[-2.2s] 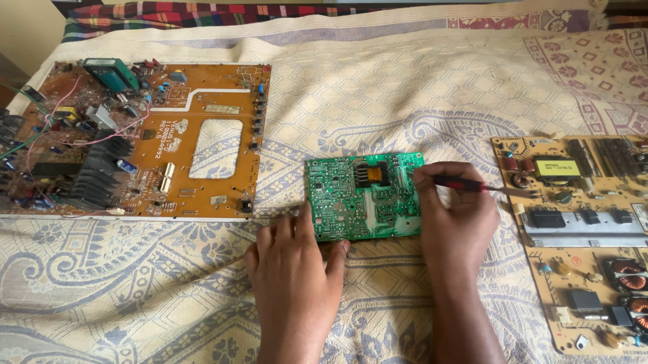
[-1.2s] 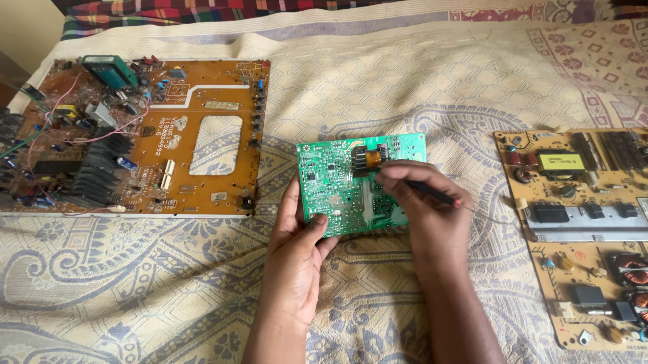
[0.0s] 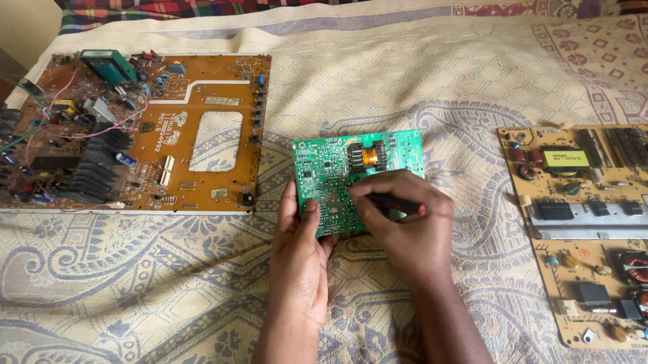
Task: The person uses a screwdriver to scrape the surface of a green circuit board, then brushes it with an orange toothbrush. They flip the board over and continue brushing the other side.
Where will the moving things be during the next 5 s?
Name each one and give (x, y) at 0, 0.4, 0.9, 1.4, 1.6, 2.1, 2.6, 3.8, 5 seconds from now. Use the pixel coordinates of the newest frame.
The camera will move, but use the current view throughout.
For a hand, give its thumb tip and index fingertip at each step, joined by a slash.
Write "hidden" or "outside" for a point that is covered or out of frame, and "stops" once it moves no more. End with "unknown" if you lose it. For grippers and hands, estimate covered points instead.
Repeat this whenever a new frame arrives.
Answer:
red and black screwdriver: (400, 204) (411, 204) (402, 209) (403, 209) (405, 207) (423, 195) (420, 197) (462, 185) (423, 195)
right hand: (360, 199)/(358, 187) (361, 194)/(365, 187) (358, 201)/(362, 192) (362, 197)/(363, 186) (362, 195)/(365, 189) (380, 193)/(384, 187) (374, 197)/(376, 189) (408, 170)/(417, 170) (380, 176)/(388, 176)

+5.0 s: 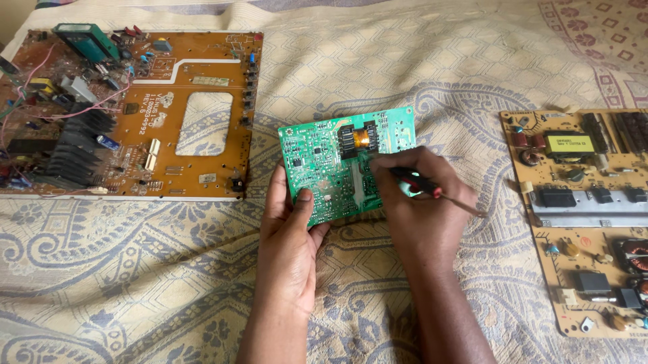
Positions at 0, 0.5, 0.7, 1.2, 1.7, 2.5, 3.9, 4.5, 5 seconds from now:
red and black screwdriver: (421, 183) (410, 187) (414, 187) (415, 185) (411, 184) (458, 149) (387, 192) (385, 193) (381, 188)
right hand: (377, 163)/(385, 163) (370, 175)/(373, 168) (374, 169)/(377, 166) (372, 170)/(378, 166) (370, 170)/(375, 164) (457, 139)/(424, 158) (338, 187)/(345, 183) (337, 186)/(345, 184) (341, 191)/(346, 186)

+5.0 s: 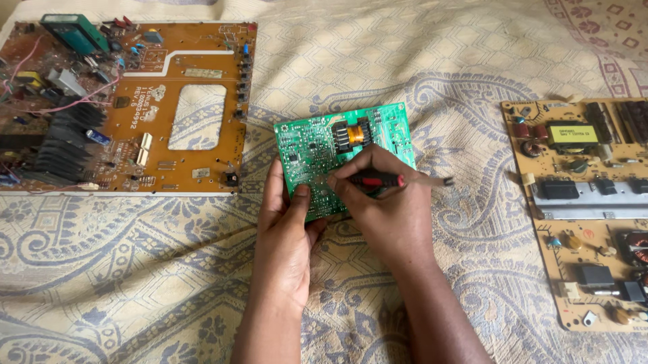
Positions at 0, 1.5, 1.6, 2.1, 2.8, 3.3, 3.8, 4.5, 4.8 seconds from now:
green circuit board: (345, 160) (349, 161) (349, 161) (343, 164) (338, 155) (321, 155) stops
red and black screwdriver: (380, 180) (448, 147) (464, 165) stops
orange toothbrush: hidden (385, 130) (382, 143) (404, 109) (352, 117) (320, 155) (320, 158) (370, 138) (353, 146)
left hand: (303, 187)/(292, 153) (325, 177)/(324, 166) (319, 176)/(317, 165) (327, 195)/(270, 142) (307, 186)/(282, 147) (290, 180)/(265, 141) (290, 179)/(264, 144) stops
right hand: (340, 185)/(345, 179) (513, 135)/(486, 109) (428, 144)/(452, 100) (399, 139)/(416, 106) (364, 154)/(365, 125) (342, 177)/(330, 146) (339, 178)/(329, 152) (380, 155)/(375, 130) (367, 163)/(360, 135)

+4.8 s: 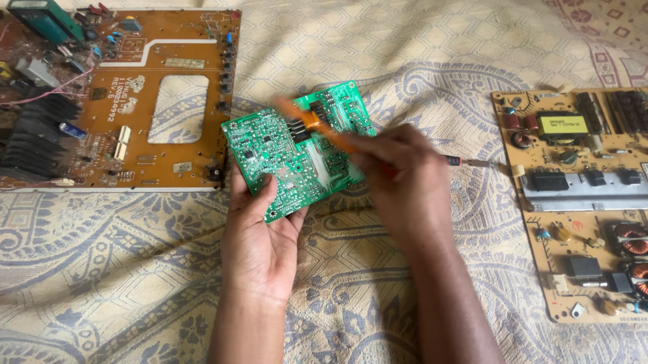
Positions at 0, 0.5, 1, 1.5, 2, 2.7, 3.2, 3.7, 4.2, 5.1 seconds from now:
green circuit board: (303, 152) (304, 150) (301, 152) (274, 139) (285, 126) (281, 133) (279, 133) (283, 134) stops
orange toothbrush: (341, 142) (368, 132) (352, 150) (297, 170) (310, 169) (325, 175) (312, 169) (333, 144) (339, 146) (348, 150)
left hand: (271, 179)/(245, 141) (271, 177)/(244, 141) (269, 175)/(247, 142) (211, 173)/(241, 140) (229, 166)/(245, 140) (222, 170)/(242, 142) (224, 168)/(241, 143) (229, 167)/(238, 141) stops
right hand: (355, 159)/(348, 131) (380, 145)/(368, 121) (366, 158)/(357, 137) (339, 186)/(304, 159) (341, 184)/(322, 158) (352, 178)/(332, 170) (331, 175)/(321, 160) (351, 154)/(342, 136) (350, 154)/(349, 136) (365, 162)/(365, 145)

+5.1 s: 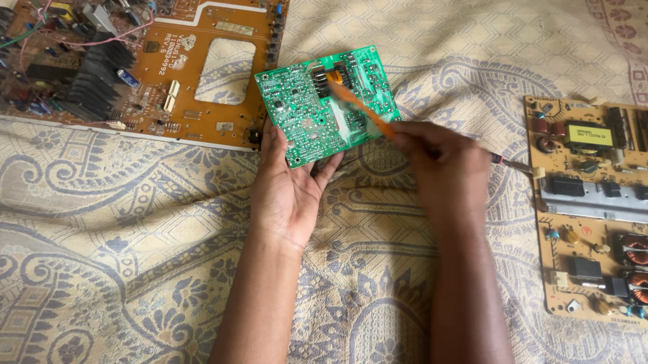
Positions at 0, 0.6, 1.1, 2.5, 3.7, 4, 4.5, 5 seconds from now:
orange toothbrush: (385, 127) (370, 159) (394, 148) (346, 128) (404, 147) (348, 147) (379, 128) (376, 133)
right hand: (399, 141)/(402, 124) (388, 162)/(375, 143) (412, 152)/(408, 135) (365, 146)/(357, 122) (389, 156)/(408, 114) (346, 167)/(348, 121) (381, 150)/(378, 112) (383, 160)/(374, 120)

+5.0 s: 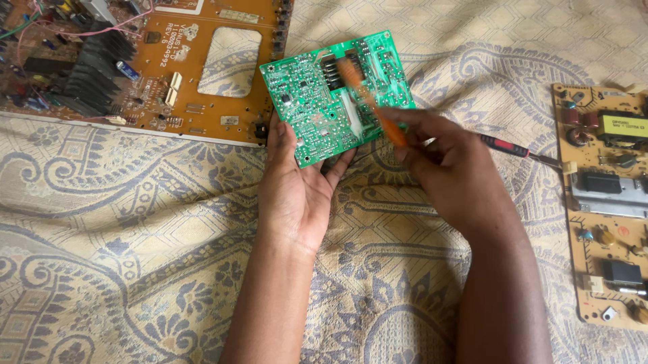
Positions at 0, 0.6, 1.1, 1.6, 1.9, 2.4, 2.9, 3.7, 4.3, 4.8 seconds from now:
green circuit board: (338, 98) (342, 96) (344, 96) (341, 96) (337, 100) (340, 93) (355, 89) (347, 90) (342, 96) (342, 98)
orange toothbrush: (391, 128) (349, 149) (344, 132) (349, 130) (430, 134) (395, 136) (409, 107) (457, 112) (401, 149) (404, 154)
left hand: (281, 125)/(292, 100) (283, 124)/(293, 99) (286, 123)/(296, 98) (283, 123)/(293, 98) (281, 125)/(287, 99) (280, 122)/(289, 95) (300, 111)/(294, 86) (291, 120)/(283, 94) (293, 118)/(288, 93) (296, 118)/(286, 94)
right hand: (398, 157)/(389, 114) (365, 161)/(350, 135) (358, 148)/(349, 117) (367, 153)/(356, 127) (443, 142)/(432, 118) (419, 149)/(407, 130) (417, 111)/(409, 89) (471, 122)/(468, 98) (401, 167)/(409, 111) (383, 153)/(422, 94)

